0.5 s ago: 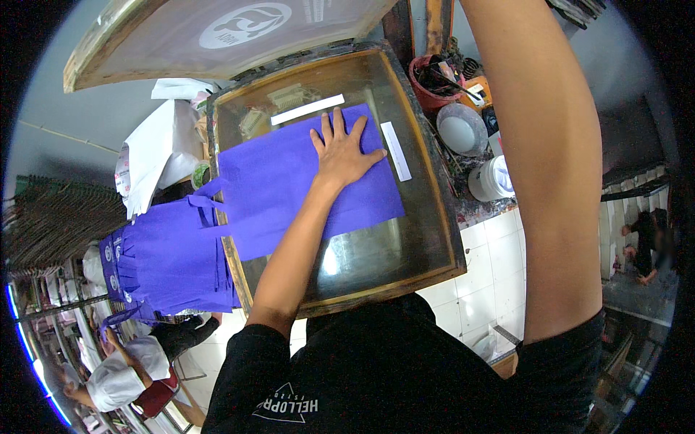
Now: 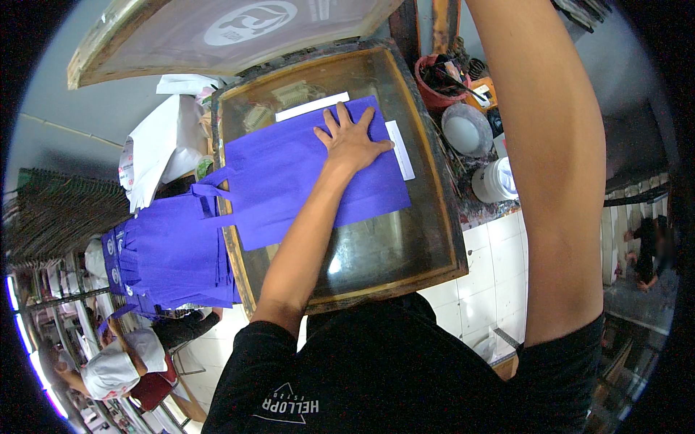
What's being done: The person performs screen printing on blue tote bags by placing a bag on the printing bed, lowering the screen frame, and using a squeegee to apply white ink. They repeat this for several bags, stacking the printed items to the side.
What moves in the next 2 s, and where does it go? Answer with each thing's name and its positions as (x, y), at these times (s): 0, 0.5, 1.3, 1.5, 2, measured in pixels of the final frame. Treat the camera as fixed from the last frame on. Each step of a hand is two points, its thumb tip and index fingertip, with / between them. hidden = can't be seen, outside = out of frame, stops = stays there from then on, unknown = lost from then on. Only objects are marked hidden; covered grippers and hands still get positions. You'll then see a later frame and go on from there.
blue tote bag: (317, 174) (317, 170) (235, 196) stops
wooden screen printing frame: hidden (246, 27) (322, 153) stops
squeegee: hidden hidden (313, 225) (309, 187) (298, 86)
left hand: (393, 147)/(370, 109) (395, 142)/(367, 105) (331, 252)/(340, 263) (334, 256)/(341, 268) (319, 264)/(340, 256)

